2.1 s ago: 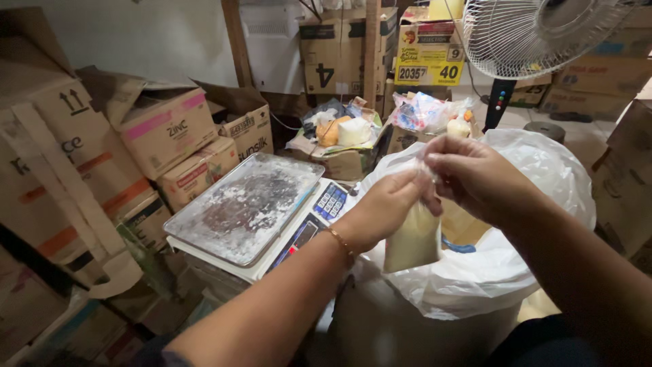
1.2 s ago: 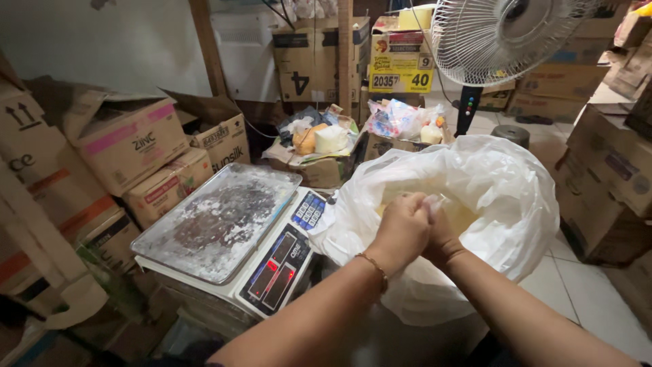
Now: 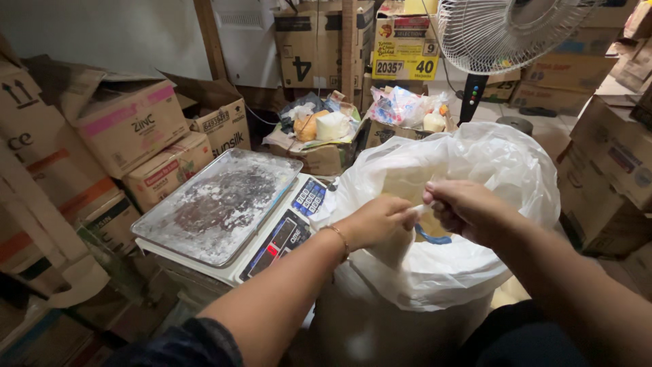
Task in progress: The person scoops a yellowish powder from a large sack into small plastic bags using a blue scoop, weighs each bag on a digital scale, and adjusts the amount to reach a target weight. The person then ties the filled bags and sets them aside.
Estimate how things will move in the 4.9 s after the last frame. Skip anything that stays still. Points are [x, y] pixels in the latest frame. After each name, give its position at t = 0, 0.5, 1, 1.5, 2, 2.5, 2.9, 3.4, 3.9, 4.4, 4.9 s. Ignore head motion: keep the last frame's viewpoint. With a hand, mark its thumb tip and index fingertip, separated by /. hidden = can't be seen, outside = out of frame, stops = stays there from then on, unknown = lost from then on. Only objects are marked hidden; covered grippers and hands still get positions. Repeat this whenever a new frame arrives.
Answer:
small clear bag of yellow powder: [395, 245] [391, 241] [508, 148] [395, 248] [405, 259] [394, 256] [388, 253] [384, 249] [388, 255] [393, 253] [407, 257]
left hand: [413, 217]/[409, 227] [404, 218]/[397, 210] [439, 119]/[443, 122] [387, 203]/[392, 210] [400, 211]/[398, 209] [396, 215]/[391, 214] [393, 220]/[386, 208] [388, 214]/[379, 206] [388, 215]/[391, 223] [391, 219]/[393, 220] [397, 217]/[401, 223]
right hand: [428, 184]/[429, 197] [430, 206]/[426, 220] [442, 147]/[427, 148] [406, 213]/[407, 214] [402, 220]/[415, 216] [401, 220]/[403, 216] [396, 220]/[395, 223] [399, 223]/[395, 213] [395, 215]/[399, 215] [396, 211]/[395, 225] [405, 195]/[403, 210]

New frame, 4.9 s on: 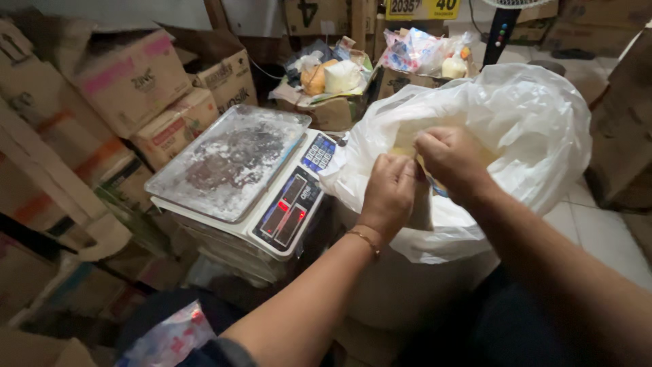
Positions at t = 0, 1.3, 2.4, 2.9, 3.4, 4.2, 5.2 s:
small clear bag of yellow powder: [420, 204] [533, 255] hidden hidden hidden hidden hidden
printed pack of plastic bags: [169, 342] [169, 342] [169, 342] outside outside [228, 358] [206, 341]
left hand: [409, 162]/[414, 169] [447, 207]/[449, 189] [214, 212]/[213, 193] [115, 366]/[128, 357] outside [265, 266]/[264, 258] [244, 245]/[249, 249]
right hand: [419, 139]/[416, 156] [540, 245]/[540, 255] [313, 212]/[311, 188] [176, 333]/[185, 310] [198, 333]/[210, 320] [309, 275]/[309, 264] [284, 260]/[288, 258]

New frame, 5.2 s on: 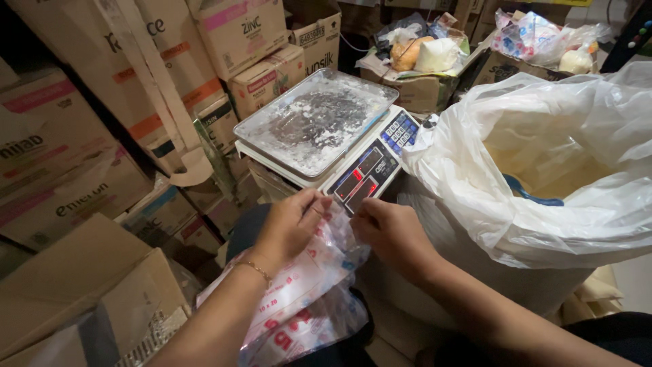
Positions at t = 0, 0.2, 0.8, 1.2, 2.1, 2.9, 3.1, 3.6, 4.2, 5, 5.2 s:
printed pack of plastic bags: [301, 275] [304, 274] [303, 272] [302, 274] [272, 260] stops
small clear plastic bag: hidden hidden hidden hidden [468, 183] [506, 205] [482, 206] [474, 201] [459, 190] [438, 199] [430, 197]
left hand: [325, 200]/[326, 206] [323, 199]/[324, 204] [320, 196]/[323, 200] [320, 198]/[323, 203] [392, 206]/[382, 174] [476, 157]/[455, 142] [490, 176]/[468, 180] [480, 166]/[454, 172] [470, 149]/[453, 158] [443, 169]/[456, 179] [428, 171]/[451, 172]
right hand: [359, 225]/[363, 224] [364, 221]/[360, 214] [351, 229]/[356, 217] [350, 218]/[353, 220] [489, 146]/[492, 151] [513, 169]/[520, 178] [501, 170]/[504, 180] [502, 162]/[502, 167] [495, 155]/[494, 153] [484, 192]/[466, 186] [539, 153]/[535, 144]

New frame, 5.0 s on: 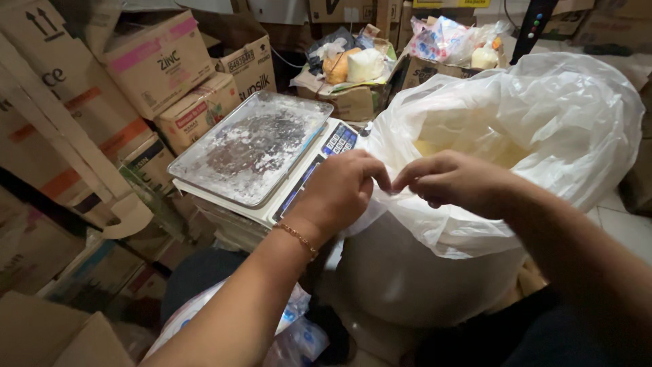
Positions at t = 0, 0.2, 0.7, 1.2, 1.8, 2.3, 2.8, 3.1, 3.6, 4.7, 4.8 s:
small clear plastic bag: [375, 207] [363, 208] [362, 242] [370, 225] [370, 209] [372, 134] [432, 125] [451, 150] [448, 146] [420, 161] [423, 161]
clear plastic scooping cup: [485, 143] [479, 146] [471, 152] [448, 150] [441, 162] [444, 148] [507, 115] [539, 93] [532, 76] hidden hidden
left hand: [369, 179]/[384, 186] [356, 183]/[378, 181] [341, 216]/[359, 221] [351, 209]/[370, 204] [350, 199]/[369, 184] [343, 116]/[365, 102] [433, 91]/[439, 80] [452, 113]/[450, 114] [466, 109]/[461, 118] [403, 151]/[405, 130] [407, 150]/[407, 126]
right hand: [417, 191]/[401, 188] [464, 144]/[461, 135] [453, 140]/[489, 129] [443, 138]/[456, 123] [429, 147]/[427, 160] [418, 153]/[430, 150] [521, 133]/[525, 114] [559, 112]/[585, 74] [548, 88]/[559, 35] [430, 162]/[451, 148] [434, 163]/[443, 163]

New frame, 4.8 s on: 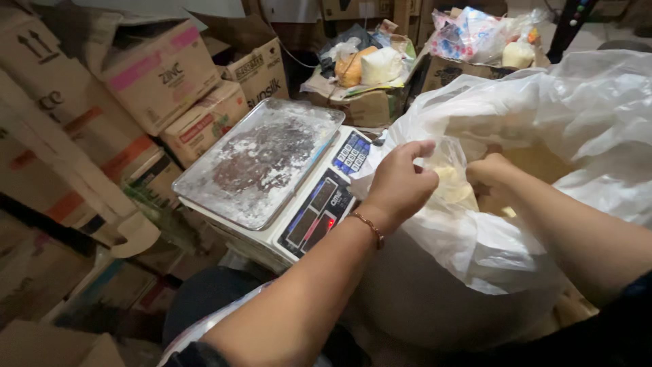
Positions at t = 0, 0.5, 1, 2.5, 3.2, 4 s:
small clear plastic bag: [448, 187] [466, 176] [465, 181] [475, 168] [541, 103] [516, 120]
clear plastic scooping cup: hidden [556, 128] [562, 120] [516, 192] stops
left hand: [429, 174]/[430, 144] [461, 151]/[467, 134] [469, 151]/[474, 136] [490, 118]/[493, 101] [552, 164]/[546, 123] [527, 163]/[518, 143]
right hand: [460, 176]/[470, 175] [575, 144]/[589, 117] [571, 130]/[588, 61] [499, 131]/[507, 141] [598, 9]/[588, 33] [561, 30]/[554, 45]

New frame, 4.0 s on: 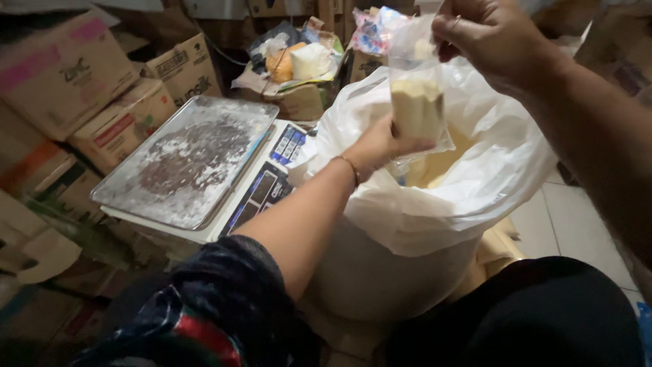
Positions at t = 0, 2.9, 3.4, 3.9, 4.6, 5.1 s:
small clear plastic bag: [418, 104] [402, 139] [398, 137] [399, 129] [303, 111] [148, 123]
left hand: [431, 142]/[424, 125] [366, 96]/[396, 104] [405, 149]/[400, 122] [408, 149]/[402, 113] [315, 156]/[317, 97] [107, 154]/[126, 143]

